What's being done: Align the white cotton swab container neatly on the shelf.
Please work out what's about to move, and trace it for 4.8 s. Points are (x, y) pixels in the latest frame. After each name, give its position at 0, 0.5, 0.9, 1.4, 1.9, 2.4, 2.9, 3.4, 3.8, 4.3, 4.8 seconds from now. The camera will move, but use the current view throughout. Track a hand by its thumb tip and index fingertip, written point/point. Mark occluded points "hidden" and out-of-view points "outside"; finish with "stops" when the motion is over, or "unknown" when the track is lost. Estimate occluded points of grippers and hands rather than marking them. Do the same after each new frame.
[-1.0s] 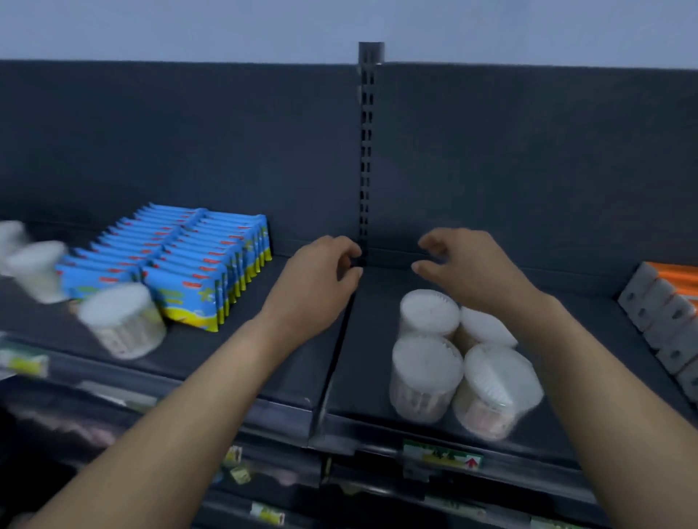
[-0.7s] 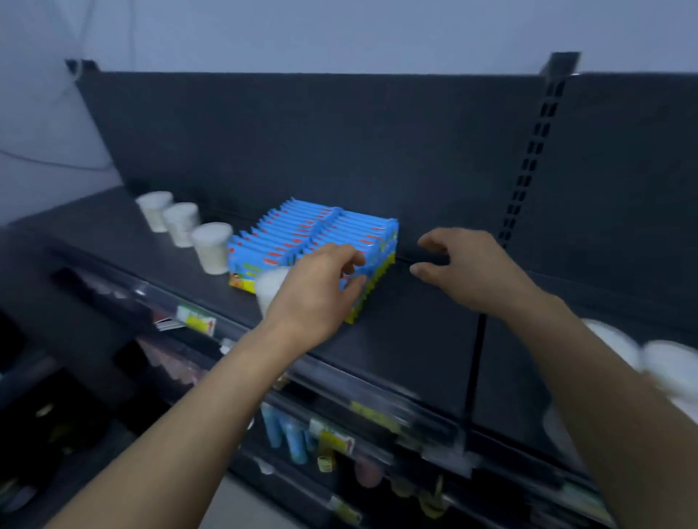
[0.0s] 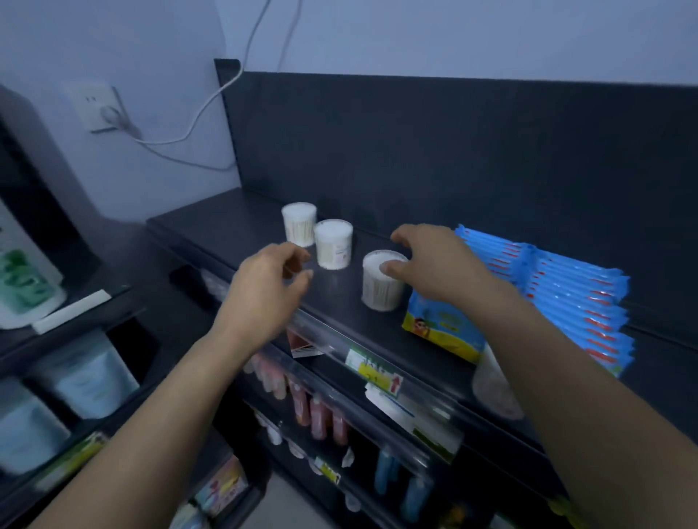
white cotton swab container: (383, 280) (382, 280) (374, 270) (432, 214) outside outside outside outside outside outside outside
white cotton swab container: (334, 243) (334, 243) (336, 244) (393, 186) outside outside outside outside outside outside outside
left hand: (307, 267)/(309, 255) (324, 230)/(314, 221) (351, 239)/(334, 222) (388, 163)/(399, 168) outside outside outside outside outside outside outside
right hand: (384, 262)/(393, 240) (359, 269)/(386, 260) (355, 258)/(385, 254) (436, 221)/(450, 192) outside outside outside outside outside outside outside

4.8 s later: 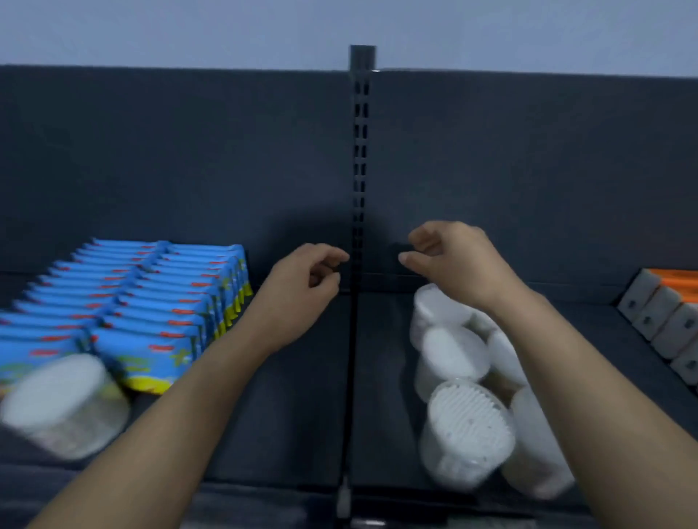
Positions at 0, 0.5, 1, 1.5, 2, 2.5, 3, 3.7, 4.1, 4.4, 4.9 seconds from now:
white cotton swab container: (65, 400) (65, 400) (20, 392) outside outside outside (278, 394) outside outside outside (664, 437)
white cotton swab container: outside outside outside outside outside outside (131, 363) (586, 321) (628, 331) (596, 374) (597, 378)
left hand: (336, 274)/(354, 257) outside outside outside outside outside (108, 346)/(178, 282) (613, 305)/(592, 256) (657, 318)/(621, 283) (627, 379)/(602, 324) (622, 392)/(592, 328)
right hand: (399, 253)/(407, 237) outside/(51, 330) outside/(9, 348) outside outside outside (222, 370)/(333, 287) outside outside outside/(682, 330) (674, 455)/(636, 366)

